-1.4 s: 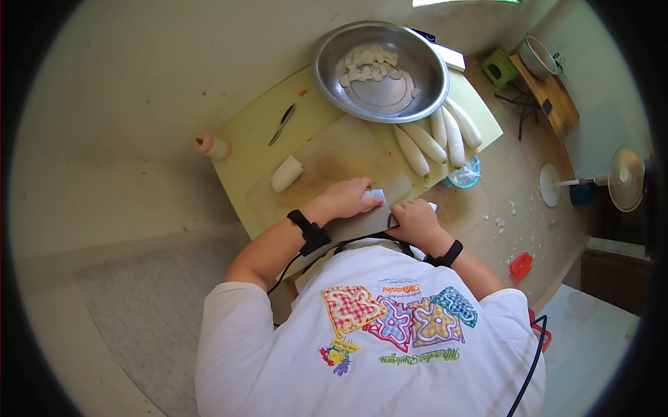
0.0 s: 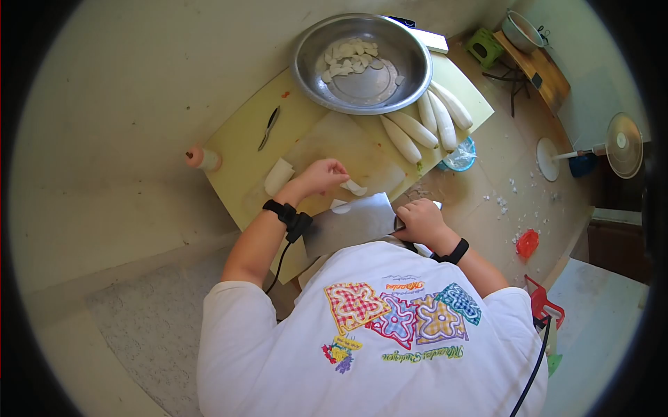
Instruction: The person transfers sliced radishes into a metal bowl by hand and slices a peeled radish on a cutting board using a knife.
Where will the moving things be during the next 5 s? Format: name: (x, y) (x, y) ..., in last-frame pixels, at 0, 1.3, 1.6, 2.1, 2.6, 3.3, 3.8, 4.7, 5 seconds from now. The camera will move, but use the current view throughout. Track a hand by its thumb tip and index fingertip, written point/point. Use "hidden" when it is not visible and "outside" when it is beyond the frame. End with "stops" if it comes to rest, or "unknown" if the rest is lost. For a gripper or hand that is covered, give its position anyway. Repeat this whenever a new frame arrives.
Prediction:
steel cleaver: (357, 222) (374, 224) (394, 223) (444, 201) (464, 183) (463, 191) (457, 182) (435, 166) (433, 163)
bunch of radish slices: (343, 182) (346, 185) (341, 180) (351, 184) (346, 185) (363, 94) (362, 82) stops
left hand: (348, 176)/(346, 174) (354, 179)/(350, 179) (347, 167)/(348, 170) (352, 183)/(353, 178) (348, 186)/(350, 180) (369, 86)/(368, 87) (352, 88)/(351, 91) (348, 193)/(348, 186) (347, 194)/(347, 187)
right hand: (394, 233)/(404, 219) (408, 242)/(421, 232) (424, 245)/(437, 240) (462, 235)/(470, 239) (468, 215)/(471, 230) (466, 219)/(469, 235) (463, 217)/(466, 232) (448, 200)/(456, 216) (449, 197)/(456, 212)

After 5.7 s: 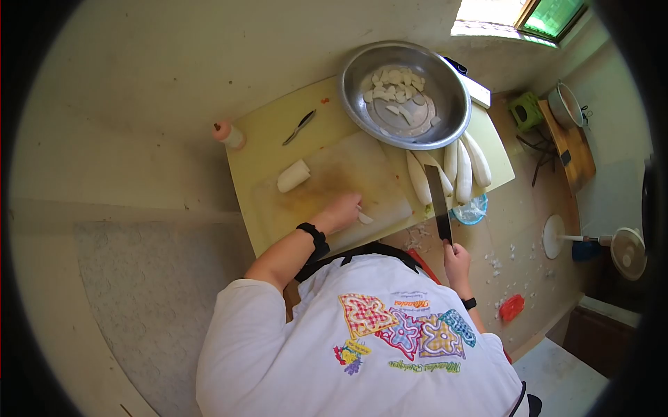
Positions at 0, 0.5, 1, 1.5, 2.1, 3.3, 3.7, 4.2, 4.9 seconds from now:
steel cleaver: (439, 206) (439, 208) (441, 211) (444, 216) (445, 218) (403, 201) (389, 205) (388, 205) (384, 203)
small peeled radish chunk: (341, 225) (341, 225) (341, 225) (341, 225) (341, 225) (338, 223) (346, 214) (355, 202) (355, 200)
bunch of radish slices: (363, 217) (363, 217) (379, 165) (378, 132) (393, 121) stops
left hand: (355, 210)/(359, 206) (362, 223)/(361, 215) (387, 171)/(387, 168) (375, 122)/(378, 125) (376, 123)/(377, 125) (339, 232)/(331, 225) (353, 216)/(341, 213) (355, 206)/(348, 200) (349, 208)/(342, 203)
right hand: (446, 242)/(448, 258) (446, 242)/(448, 259) (446, 245)/(447, 262) (446, 251)/(449, 268) (445, 253)/(448, 270) (424, 235)/(433, 247) (410, 231)/(415, 233) (412, 233)/(416, 232) (410, 223)/(421, 237)

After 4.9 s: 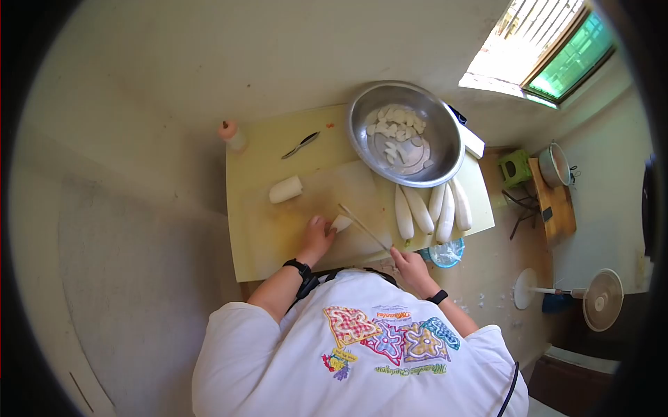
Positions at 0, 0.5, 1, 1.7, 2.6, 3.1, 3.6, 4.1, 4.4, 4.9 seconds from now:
steel cleaver: (368, 230) (363, 229) (358, 231) (358, 228) (357, 224) (356, 223) (356, 221) (356, 220) (354, 224) (352, 228)
left hand: (335, 230)/(329, 224) (340, 233)/(338, 221) stops
right hand: (391, 253)/(398, 268) (389, 246)/(397, 262) (384, 247)/(392, 262) (384, 245)/(391, 259) (383, 240)/(391, 256) (381, 239)/(391, 258) (379, 237)/(388, 256) (380, 237)/(391, 256) (379, 240)/(388, 259) (376, 247)/(387, 263)

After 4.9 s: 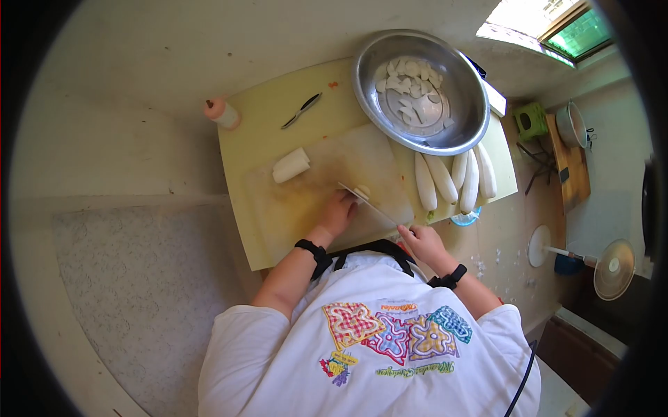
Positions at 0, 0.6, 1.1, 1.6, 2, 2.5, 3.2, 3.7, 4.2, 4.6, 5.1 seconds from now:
steel cleaver: (371, 205) (370, 207) (369, 203) (362, 195) (353, 183) (350, 181) (376, 201) (382, 200) (377, 199) stops
right hand: (399, 229)/(410, 242) (398, 229)/(411, 244) (397, 225)/(409, 242) (390, 216)/(402, 233) (380, 203)/(393, 222) (379, 202)/(393, 220) (404, 220)/(414, 239) (407, 226)/(413, 243) (404, 224)/(413, 241) stops

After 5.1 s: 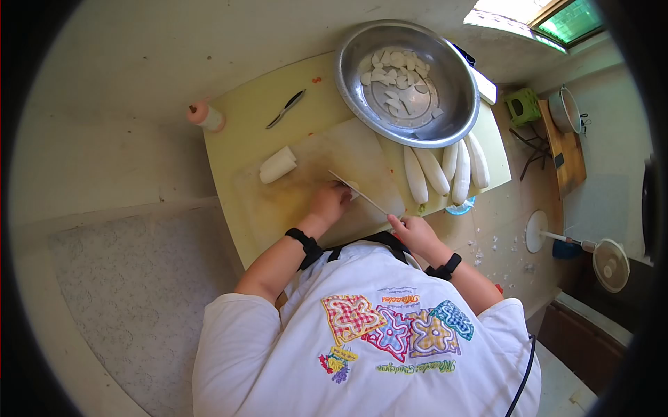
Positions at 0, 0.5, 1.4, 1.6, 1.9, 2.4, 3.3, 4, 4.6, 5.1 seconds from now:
steel cleaver: (361, 195) (356, 188) (336, 172) (336, 172) (353, 172) (351, 186) (348, 186) (346, 185) (346, 182) (347, 179)
right hand: (390, 217)/(402, 235) (385, 211)/(397, 229) (363, 194)/(379, 214) (363, 196)/(379, 214) (377, 207)/(385, 211) (379, 219)/(385, 219) (377, 217)/(382, 220) (373, 216)/(380, 222) (372, 212)/(378, 220) (374, 210)/(381, 215)

